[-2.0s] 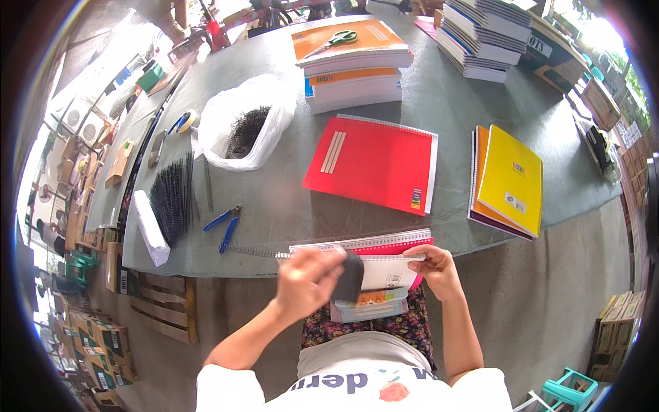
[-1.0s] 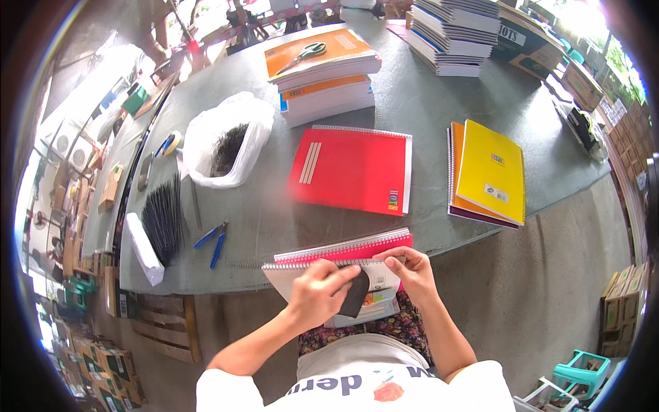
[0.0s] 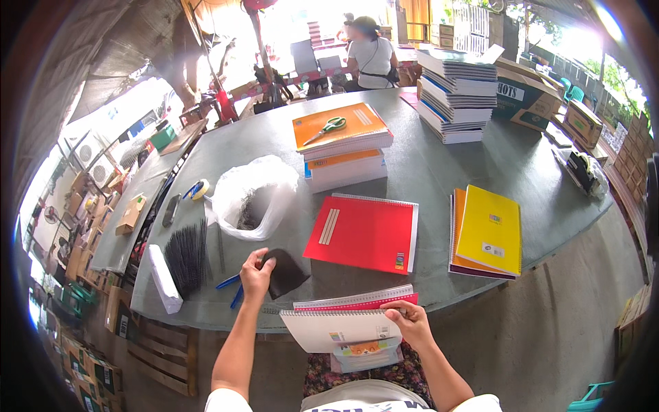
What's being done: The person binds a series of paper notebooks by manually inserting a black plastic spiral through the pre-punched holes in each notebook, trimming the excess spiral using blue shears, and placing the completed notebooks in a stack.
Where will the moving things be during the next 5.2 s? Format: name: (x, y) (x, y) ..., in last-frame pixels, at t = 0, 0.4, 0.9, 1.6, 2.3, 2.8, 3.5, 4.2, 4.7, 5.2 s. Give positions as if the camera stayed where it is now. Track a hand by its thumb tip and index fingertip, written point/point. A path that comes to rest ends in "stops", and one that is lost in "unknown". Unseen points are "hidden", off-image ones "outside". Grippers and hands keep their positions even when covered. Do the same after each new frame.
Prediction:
white spiral notebook: (343, 329) (359, 324) (339, 329) (338, 328) (308, 330) (300, 335) (317, 337) (337, 332) (391, 301) (493, 227)
blue-handled shears: (234, 287) (234, 287) (234, 287) (234, 287) (256, 324) (277, 330) (276, 345) (237, 270) (229, 260) (227, 290)
left hand: (271, 265)/(267, 255) (377, 314)/(381, 304) (403, 321)/(403, 315) (250, 288)/(236, 275) (267, 336)/(268, 330) (284, 339)/(292, 334) (289, 335)/(305, 338) (259, 274)/(260, 272) (235, 263)/(230, 259) (220, 269)/(210, 266)
right hand: (385, 312)/(381, 307) (386, 319)/(385, 315) (396, 324)/(396, 321) (405, 304)/(400, 297) (298, 316)/(293, 308) (294, 317)/(280, 313) (295, 318)/(301, 311) (301, 343)/(298, 337) (451, 298)/(436, 279) (461, 238)/(469, 220)

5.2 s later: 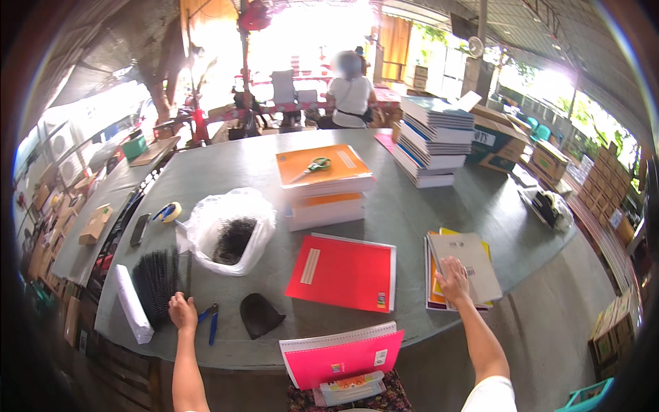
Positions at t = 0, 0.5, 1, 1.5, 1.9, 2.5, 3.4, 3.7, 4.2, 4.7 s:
white spiral notebook: (466, 266) (448, 277) stops
pink notebook: (342, 357) (314, 368) (300, 372) (309, 369) (304, 369) (304, 370) (299, 386) (286, 395) (285, 399) (320, 366)
black rubber pad: (261, 315) (261, 315) (261, 315) (261, 315) (261, 315) (261, 315) (261, 315) (261, 315) (261, 315) (291, 376)
black plastic spiral: hidden hidden hidden (273, 364) (272, 364) (273, 361) (270, 357) (269, 359) (264, 359) (265, 353)
left hand: (192, 300)/(182, 296) (171, 287)/(163, 288) (196, 356)/(189, 339) (275, 364)/(275, 358) (272, 364)/(269, 356) (279, 363)/(276, 360) (271, 357)/(267, 350) (272, 354)/(271, 349) (261, 308)/(241, 293) (280, 373)/(282, 356)
right hand: (435, 277)/(442, 260) (311, 351)/(307, 331) (283, 353)/(287, 347) (288, 361)/(292, 351) (284, 361)/(296, 353) (283, 361)/(289, 353) (289, 350)/(290, 347) (289, 356)/(295, 349) (292, 353)/(288, 349) (344, 351)/(352, 344)

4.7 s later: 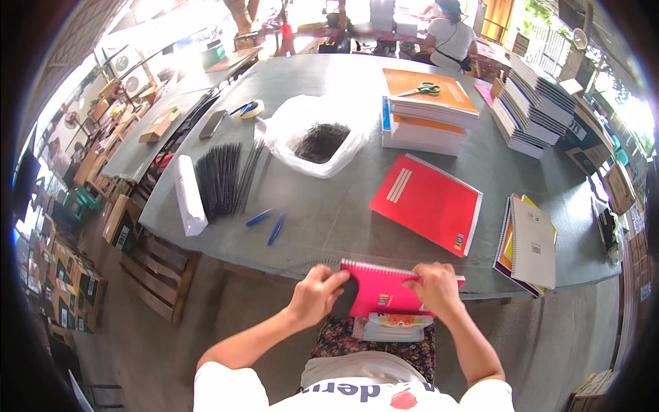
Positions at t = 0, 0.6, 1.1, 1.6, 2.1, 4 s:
pink notebook: (391, 290) (387, 296) (386, 293) (386, 291) (401, 299) (411, 304)
black rubber pad: (345, 296) (350, 282) (350, 313) (359, 296) (384, 289) (421, 283)
black plastic spiral: (327, 264) (316, 266) (334, 269) (331, 264) (348, 261) (390, 277)
left hand: (336, 289)/(346, 271) (337, 277)/(345, 267) (347, 299)/(365, 290) (354, 288)/(362, 280) (378, 274)/(386, 264) (416, 266)/(423, 250)
right hand: (405, 284)/(415, 279) (403, 287)/(406, 285) (400, 282)/(402, 281) (406, 285)/(405, 281) (409, 280)/(410, 272) (446, 284)/(437, 276)

